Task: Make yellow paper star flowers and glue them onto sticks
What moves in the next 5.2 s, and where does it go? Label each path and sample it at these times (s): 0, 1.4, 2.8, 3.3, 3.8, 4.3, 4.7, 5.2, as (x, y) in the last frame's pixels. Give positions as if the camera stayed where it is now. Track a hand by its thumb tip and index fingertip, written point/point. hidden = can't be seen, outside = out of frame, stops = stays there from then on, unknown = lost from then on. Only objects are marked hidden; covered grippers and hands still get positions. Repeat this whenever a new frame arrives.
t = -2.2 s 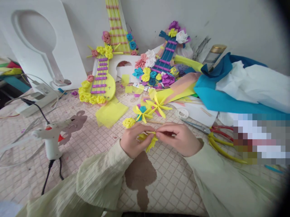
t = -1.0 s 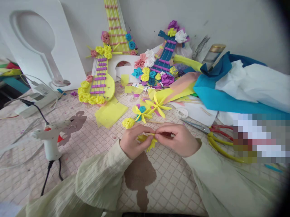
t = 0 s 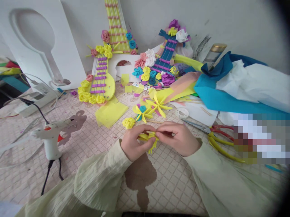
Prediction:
white hot glue gun: (52, 136) (52, 136) (52, 136) (45, 139) (64, 149) (136, 175) (137, 171) (135, 169)
left hand: (154, 139)/(156, 132) (154, 141)/(156, 134) (139, 134)/(145, 127) (55, 143)/(40, 144) (78, 157)/(78, 147) (134, 177)/(136, 169) (136, 173)/(136, 168) (134, 170)/(135, 168)

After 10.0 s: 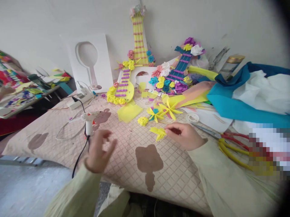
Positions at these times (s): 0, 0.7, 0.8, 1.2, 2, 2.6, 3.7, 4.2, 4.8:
yellow folded paper star flower: (159, 133) (158, 132) (158, 132) (158, 130) (155, 127) (153, 126) stops
left hand: (115, 141)/(111, 135) (167, 138)/(161, 133) (166, 138)/(161, 134) (165, 134)/(163, 132) (162, 131)/(161, 128) (159, 129)/(158, 126) (158, 127)/(158, 126) stops

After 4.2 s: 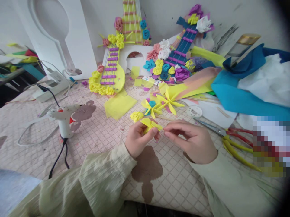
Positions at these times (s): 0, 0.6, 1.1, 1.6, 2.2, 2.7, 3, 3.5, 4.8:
yellow folded paper star flower: (151, 125) (151, 125) (151, 125) (151, 125) (150, 125) (148, 120) (144, 115) (156, 126) (163, 134)
left hand: (157, 129)/(157, 126) (156, 130)/(156, 125) (155, 128)/(157, 127) (156, 128)/(157, 125) (155, 129)/(157, 125) (153, 125)/(155, 123) (147, 118)/(148, 117) (159, 128)/(160, 125) (149, 127)/(155, 124)
right hand: (168, 133)/(165, 132) (169, 132)/(166, 131) (169, 132)/(166, 131) (169, 132)/(167, 131) (169, 132)/(167, 131) (170, 129)/(168, 128) (173, 126)/(169, 125) (169, 126)/(165, 123) (172, 128)/(170, 128)

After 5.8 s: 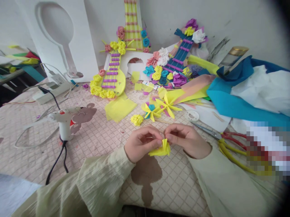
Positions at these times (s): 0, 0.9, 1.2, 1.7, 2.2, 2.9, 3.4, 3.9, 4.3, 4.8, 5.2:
yellow folded paper star flower: (162, 148) (156, 136) (158, 137) (162, 137) (161, 116) (162, 135) (163, 135) (163, 132) (161, 130) (158, 130) (159, 131)
left hand: (162, 143)/(163, 140) (150, 143)/(161, 127) (153, 141)/(163, 132) (156, 142)/(162, 129) (163, 120)/(163, 111) (162, 130)/(163, 133) (161, 130)/(165, 132) (164, 131)/(161, 133) (166, 134)/(160, 133) (164, 134)/(162, 123) (164, 136)/(164, 130)
right hand: (165, 136)/(166, 137) (167, 128)/(166, 129) (162, 135)/(159, 124) (166, 131)/(164, 122) (165, 115)/(163, 108) (168, 129)/(166, 127) (170, 126)/(167, 120) (166, 130)/(164, 125) (166, 131)/(163, 125) (168, 131)/(164, 126) (167, 134)/(168, 132)

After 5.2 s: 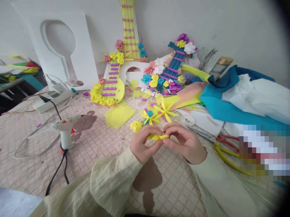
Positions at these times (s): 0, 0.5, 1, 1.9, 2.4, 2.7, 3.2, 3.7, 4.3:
yellow folded paper star flower: (158, 137) (159, 135) (158, 134) (157, 134) (153, 131) (154, 133) (154, 136) stops
thin wooden stick: hidden hidden hidden hidden (166, 129) (164, 129) (161, 133) (160, 136) (160, 137)
left hand: (163, 142)/(162, 136) (163, 137)/(159, 136) (161, 136)/(158, 135) (162, 136)/(161, 133) (157, 130)/(155, 130) (159, 132)/(156, 131) (161, 137)/(162, 135) (162, 139)/(164, 138) (162, 140)/(165, 137)
right hand: (166, 140)/(166, 137) (164, 136)/(165, 136) (163, 137)/(163, 137) (163, 136)/(162, 135) (173, 136)/(173, 139) (172, 134)/(170, 135) (168, 136)/(165, 136) (165, 137)/(162, 139) (165, 136)/(163, 139)

